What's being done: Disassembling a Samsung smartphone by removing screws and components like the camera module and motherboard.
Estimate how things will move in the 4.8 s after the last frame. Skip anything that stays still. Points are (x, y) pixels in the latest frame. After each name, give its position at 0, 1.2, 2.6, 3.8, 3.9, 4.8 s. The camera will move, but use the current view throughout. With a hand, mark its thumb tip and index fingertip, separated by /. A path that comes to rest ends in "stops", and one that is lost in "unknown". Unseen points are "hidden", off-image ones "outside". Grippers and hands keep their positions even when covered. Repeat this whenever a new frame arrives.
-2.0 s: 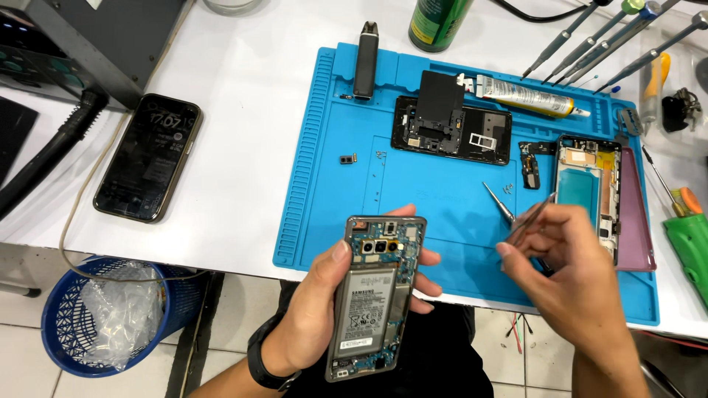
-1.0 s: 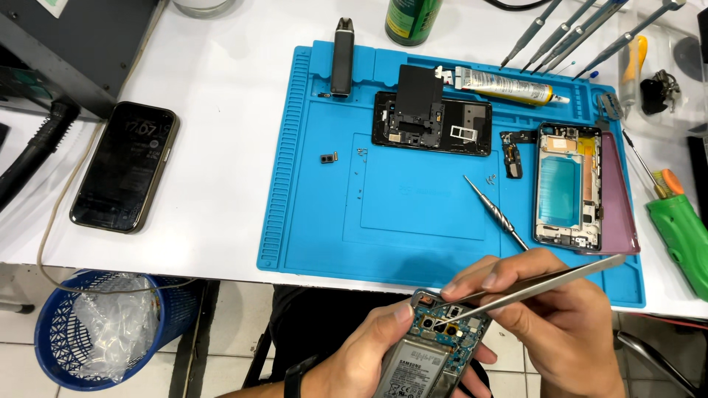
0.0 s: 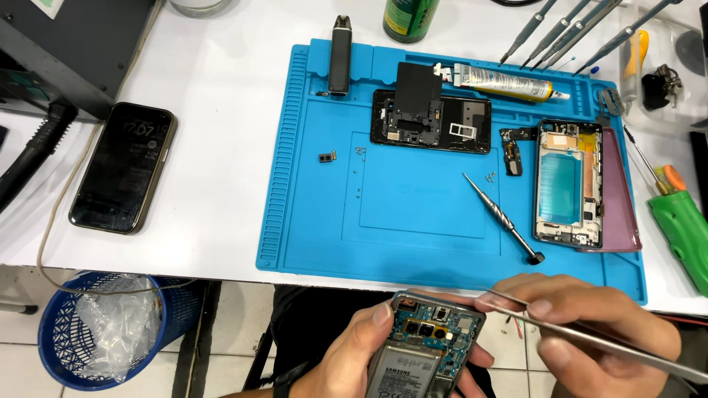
opened Samsung phone with exposed battery and motherboard: (414, 367) (407, 370) (418, 368) (424, 373) stops
metal tweezers: (592, 338) (572, 355) (569, 305) (544, 306) (536, 299) (539, 300)
left hand: (395, 295)/(475, 298) (394, 306)/(454, 299) (402, 291)/(476, 300) (412, 303)/(472, 318) (413, 303)/(470, 318) (421, 309)/(468, 322)
right hand: (541, 331)/(541, 299) (510, 326)/(497, 317) (517, 322)/(531, 303) (496, 311)/(493, 304) stops

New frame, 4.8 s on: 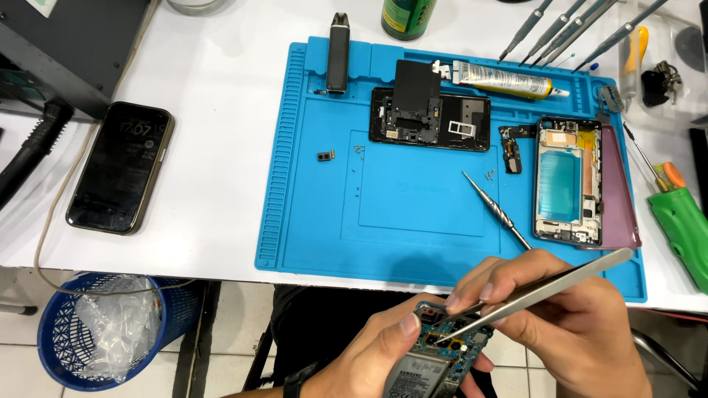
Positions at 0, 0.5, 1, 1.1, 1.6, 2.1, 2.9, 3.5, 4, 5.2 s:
opened Samsung phone with exposed battery and motherboard: (426, 370) (425, 371) (425, 371) (423, 370) (414, 355) (410, 354) (414, 360) (418, 364) (418, 363) (422, 360)
metal tweezers: (538, 295) (538, 297) (550, 299) (593, 294) (539, 322) (515, 310) stops
left hand: (420, 305)/(467, 318) (425, 312)/(469, 317) (424, 316)/(470, 312) (424, 317)/(469, 316) (411, 298)/(455, 292) (414, 296)/(451, 289) (454, 336)/(454, 300) (448, 338)/(456, 308) (445, 332)/(456, 298) (450, 342)/(453, 300)
right hand: (492, 308)/(489, 298) (493, 311)/(490, 302) (497, 310)/(490, 300) (516, 307)/(514, 294) (493, 296)/(475, 285) (470, 311)/(467, 296) (464, 315)/(465, 313) (474, 315)/(475, 318) stops

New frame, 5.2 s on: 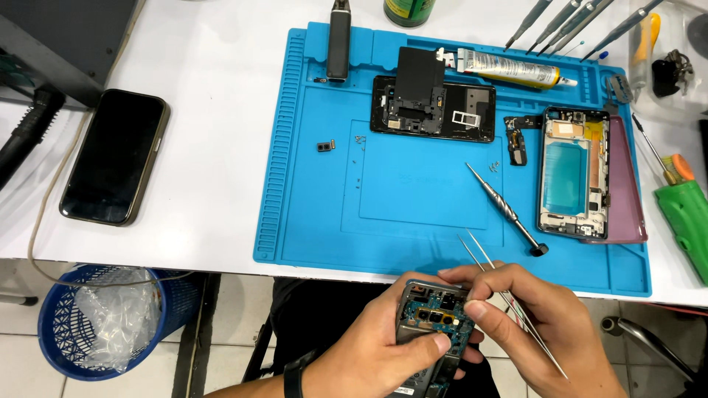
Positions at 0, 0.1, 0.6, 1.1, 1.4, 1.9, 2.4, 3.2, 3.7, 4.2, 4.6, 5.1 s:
opened Samsung phone with exposed battery and motherboard: (423, 354) (423, 354) (422, 353) (422, 351) (422, 349) (405, 330) (389, 306) (379, 298) (374, 294) (346, 273) (331, 252) (437, 265)
metal tweezers: (515, 306) (515, 306) (514, 306) (513, 305) (512, 304) (488, 265) (464, 218) (455, 205) (450, 197) (534, 234) (469, 267) (543, 204)
left hand: (452, 336)/(455, 293) (451, 330)/(454, 292) (453, 338)/(452, 293) (451, 329)/(454, 291) (451, 335)/(450, 293) (432, 312)/(456, 290) (412, 281)/(432, 254) (407, 269)/(423, 247) (402, 264)/(421, 240) (370, 252)/(375, 181) (343, 260)/(287, 170) (313, 225)/(394, 220)
right hand: (474, 304)/(472, 310) (474, 304)/(471, 310) (475, 302)/(471, 309) (476, 304)/(471, 309) (473, 302)/(470, 307) (448, 267)/(455, 280) (419, 226)/(423, 234) (406, 210)/(413, 223) (401, 206)/(406, 215) (486, 231)/(468, 215) (436, 261)/(417, 235) (517, 185)/(503, 170)

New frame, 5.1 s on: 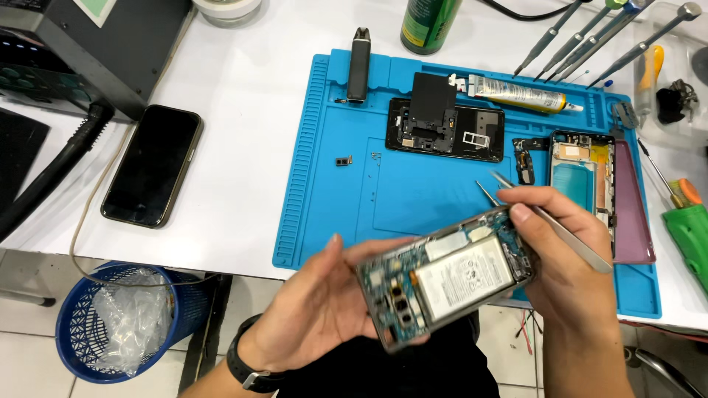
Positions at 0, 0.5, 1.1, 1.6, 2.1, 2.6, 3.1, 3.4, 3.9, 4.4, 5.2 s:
opened Samsung phone with exposed battery and motherboard: (448, 276) (412, 287) (383, 263) (389, 268) (389, 274) (392, 279) (396, 282) (398, 283) (397, 286) (404, 300) (432, 341)
metal tweezers: (550, 223) (544, 248) (454, 328) (455, 326) (453, 339) (445, 348) (441, 348) (445, 350) (449, 355) (518, 354) (557, 351)
left hand: (336, 234)/(408, 232) (393, 240)/(464, 256) (345, 225)/(413, 215) (354, 230)/(426, 232) (378, 242)/(433, 241) (350, 237)/(430, 246) (353, 240)/(433, 249) (354, 243)/(435, 259) (356, 248)/(434, 253) (359, 253)/(447, 262) (379, 327)/(409, 287)
right hand: (525, 205)/(512, 190) (494, 233)/(487, 213) (403, 351)/(410, 332) (403, 352)/(420, 343) (403, 356)/(419, 350) (392, 359)/(411, 356) (384, 358)/(403, 361) (386, 363)/(408, 362) (380, 369)/(403, 371) (493, 393)/(466, 366) (598, 339)/(556, 323)

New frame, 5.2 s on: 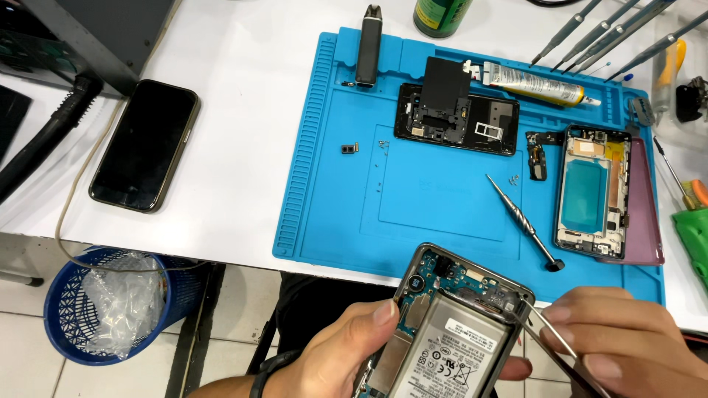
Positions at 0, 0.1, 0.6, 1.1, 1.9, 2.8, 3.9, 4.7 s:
opened Samsung phone with exposed battery and motherboard: (440, 345) (439, 343) (435, 335) (433, 337) (394, 309) (411, 264) (419, 241) (420, 243)
metal tweezers: (564, 356) (564, 353) (540, 344) (513, 336) (600, 317) (487, 231) (534, 318) (512, 306)
left hand: (385, 329)/(416, 287) (387, 298)/(437, 316) (386, 279)/(456, 284) (382, 302)/(418, 297) (398, 235)/(463, 284) (456, 238)/(407, 256) (411, 282)/(425, 211) (379, 278)/(378, 213)
right hand: (609, 345)/(565, 327) (609, 355)/(568, 331) (559, 391)/(556, 344) (519, 396)/(522, 342) (566, 336)/(530, 278) (443, 300)/(453, 216) (524, 293)/(526, 274) (491, 291)/(498, 267)

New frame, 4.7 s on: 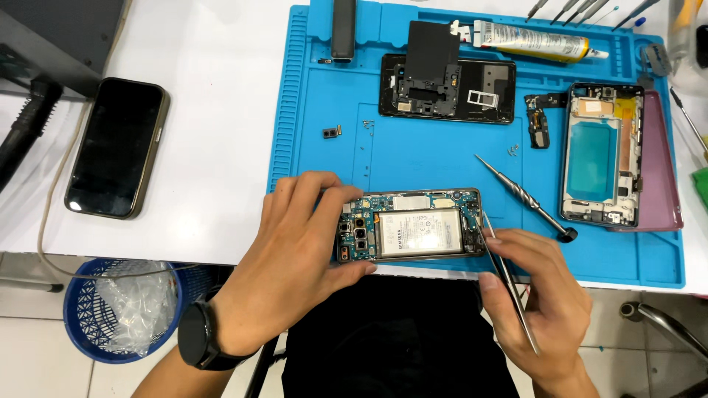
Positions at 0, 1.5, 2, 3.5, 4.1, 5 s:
metal tweezers: (510, 285) (484, 283) (485, 283) (584, 286) (524, 261) (524, 257)
right hand: (486, 271)/(493, 245) (469, 273)/(464, 253) (471, 272)/(464, 254) (551, 263)/(549, 247) (471, 275)/(493, 239) (474, 264)/(492, 238)

